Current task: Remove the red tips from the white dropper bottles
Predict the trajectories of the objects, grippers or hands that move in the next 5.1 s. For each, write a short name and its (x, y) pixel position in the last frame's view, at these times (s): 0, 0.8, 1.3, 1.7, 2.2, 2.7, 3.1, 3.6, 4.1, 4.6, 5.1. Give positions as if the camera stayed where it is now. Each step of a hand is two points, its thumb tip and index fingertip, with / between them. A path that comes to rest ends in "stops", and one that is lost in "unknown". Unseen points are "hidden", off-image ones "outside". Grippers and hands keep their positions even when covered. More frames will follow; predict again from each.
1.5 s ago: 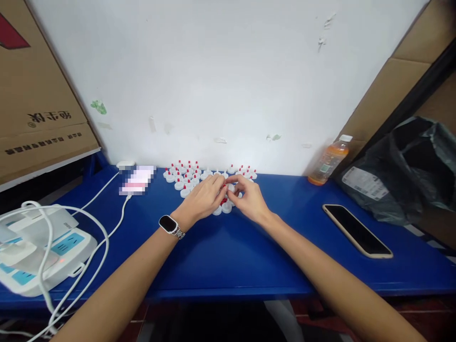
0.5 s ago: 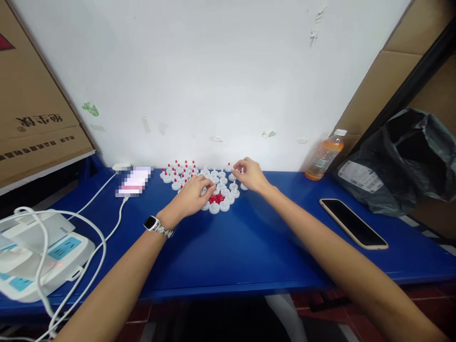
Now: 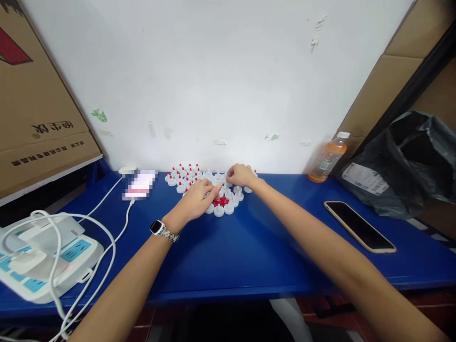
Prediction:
white dropper cap: hidden (233, 170) (232, 168) (230, 188) (249, 174) (232, 180) (226, 186) hidden hidden hidden hidden
white dropper cap: (248, 188) (248, 188) (248, 188) (248, 188) (248, 188) (248, 188) (249, 187) (250, 187) (243, 193) (237, 184) (247, 179)
small red tip: hidden (233, 166) (231, 162) (226, 185) hidden hidden hidden hidden hidden hidden hidden
left hand: (222, 186)/(219, 202) (226, 189)/(221, 199) (219, 185)/(216, 194) (227, 186)/(224, 189) (212, 173)/(209, 186) (218, 191)/(217, 197) (220, 193)/(219, 200) (234, 187)/(232, 193) (233, 189)/(227, 192) (230, 177)/(229, 191) (224, 196)/(222, 196)
right hand: (230, 180)/(229, 181) (234, 168)/(237, 169) (234, 163)/(233, 165) (227, 192)/(223, 187) (247, 175)/(246, 172) (233, 179)/(231, 179) (227, 183)/(226, 183) (249, 187)/(250, 186) (234, 193)/(229, 188) (233, 188)/(231, 183) (244, 178)/(242, 176)

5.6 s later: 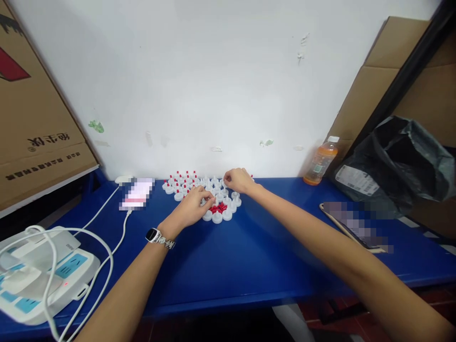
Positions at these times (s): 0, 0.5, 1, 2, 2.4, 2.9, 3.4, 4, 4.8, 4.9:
white dropper cap: hidden (247, 187) (249, 184) (241, 182) (246, 180) (231, 186) hidden hidden hidden hidden
white dropper cap: hidden hidden hidden hidden hidden hidden (240, 184) (242, 187) (231, 190) (244, 183)
left hand: (216, 199)/(215, 206) (225, 199)/(222, 205) (233, 195)/(231, 199) (209, 176)/(209, 193) (222, 206)/(220, 206) (220, 200)/(218, 204) (224, 199)/(222, 203) (228, 198)/(226, 203) (221, 184)/(219, 197) (207, 175)/(207, 192)
right hand: (227, 182)/(225, 185) (248, 175)/(246, 174) (248, 183)/(246, 182) (243, 183)/(238, 178) (238, 181)/(238, 180) (233, 187)/(230, 187) (249, 179)/(247, 178) (242, 185)/(241, 184) (233, 193)/(229, 187) (243, 186)/(240, 180)

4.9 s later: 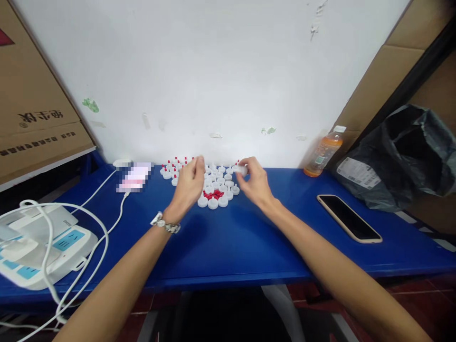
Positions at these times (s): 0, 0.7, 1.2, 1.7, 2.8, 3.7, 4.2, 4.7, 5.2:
white dropper cap: (240, 170) (236, 182) hidden hidden hidden hidden hidden hidden hidden
white dropper cap: hidden hidden hidden hidden hidden (244, 168) (232, 182) (231, 180) (248, 175)
left hand: (203, 160)/(202, 177) (218, 185)/(216, 191) (219, 185)/(217, 192) (219, 184)/(217, 190) (220, 204)/(218, 196) (228, 183)/(222, 189) (228, 181)/(225, 181) (225, 174)/(223, 187) (208, 167)/(204, 179)
right hand: (239, 173)/(237, 167) (236, 181)/(234, 179) (229, 180)/(230, 182) (234, 176)/(236, 188) (235, 189)/(233, 178) (242, 169)/(241, 167) (229, 183)/(226, 179) (230, 183)/(225, 177) (245, 176)/(246, 174)

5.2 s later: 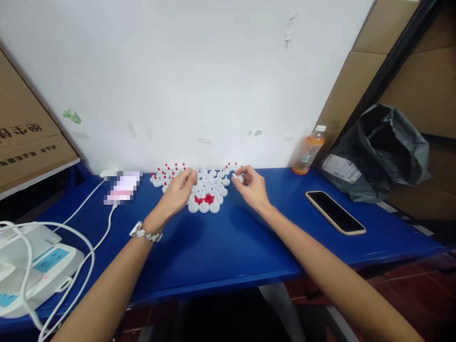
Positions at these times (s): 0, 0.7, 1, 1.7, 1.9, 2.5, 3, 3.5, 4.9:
white dropper cap: (238, 178) (224, 195) (224, 195) (222, 194) (222, 194) hidden hidden hidden hidden
white dropper cap: hidden hidden hidden hidden hidden hidden (233, 174) (235, 168) (224, 201)
left hand: (198, 173)/(194, 185) (201, 190)/(202, 191) (201, 187)/(201, 190) (200, 188)/(199, 192) (202, 191)/(201, 194) (209, 190)/(208, 195) (211, 190)/(210, 196) (207, 186)/(205, 192) (203, 187)/(202, 192)
right hand: (235, 179)/(236, 177) (226, 195)/(224, 195) (225, 195)/(224, 194) (227, 192)/(225, 189) (227, 188)/(225, 187) (229, 170)/(228, 168) (231, 175)/(229, 174) (231, 166)/(230, 166) (225, 200)/(224, 201)

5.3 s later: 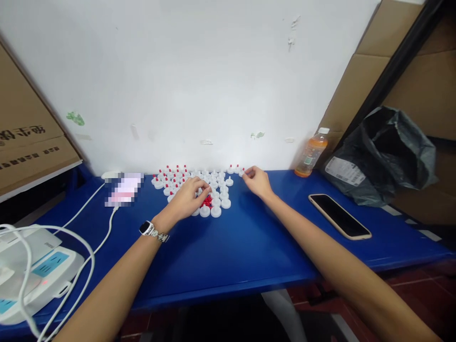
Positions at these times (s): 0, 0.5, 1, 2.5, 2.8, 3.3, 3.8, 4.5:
white dropper cap: (242, 173) (238, 175) (220, 193) (232, 197) stops
white dropper cap: (231, 169) (231, 169) (231, 169) (230, 170) (229, 176) (225, 187) (233, 187) (230, 190)
left hand: (211, 188)/(210, 194) (216, 184)/(216, 188) (217, 190)/(215, 199) (208, 187)/(208, 195) (210, 182)/(211, 184) (209, 178)/(206, 193) (203, 189)/(203, 192) (209, 189)/(209, 196)
right hand: (244, 177)/(245, 175) (236, 175)/(234, 173) (217, 196)/(215, 189) (230, 169)/(230, 169) (227, 178)/(225, 174) (224, 191)/(220, 185) (234, 184)/(233, 183) (237, 169)/(237, 169)

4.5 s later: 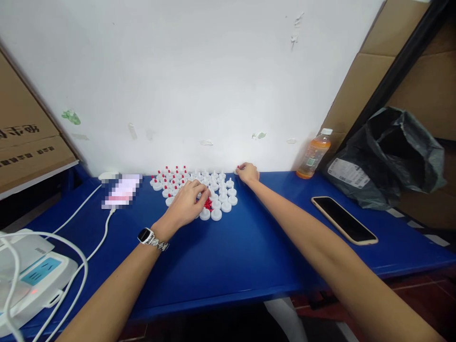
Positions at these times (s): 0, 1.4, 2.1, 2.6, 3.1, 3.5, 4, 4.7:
white dropper cap: (239, 171) (236, 195) (224, 194) hidden hidden hidden hidden hidden
white dropper cap: hidden hidden hidden (185, 185) (201, 187) (209, 185) (206, 188) (227, 210)
small red tip: hidden hidden hidden (184, 179) (192, 184) hidden hidden hidden
left hand: (209, 191)/(209, 199) (204, 190)/(205, 193) (174, 183)/(177, 184) (171, 189)/(173, 190) (197, 186)/(194, 191) (203, 180)/(203, 193) (201, 179)/(191, 192) (191, 189)/(193, 194)
right hand: (237, 170)/(238, 170) (237, 191)/(237, 190) (228, 190)/(229, 189) (183, 185)/(185, 184) (197, 188)/(197, 180) (208, 188)/(201, 181) (213, 185)/(202, 184) (229, 210)/(228, 211)

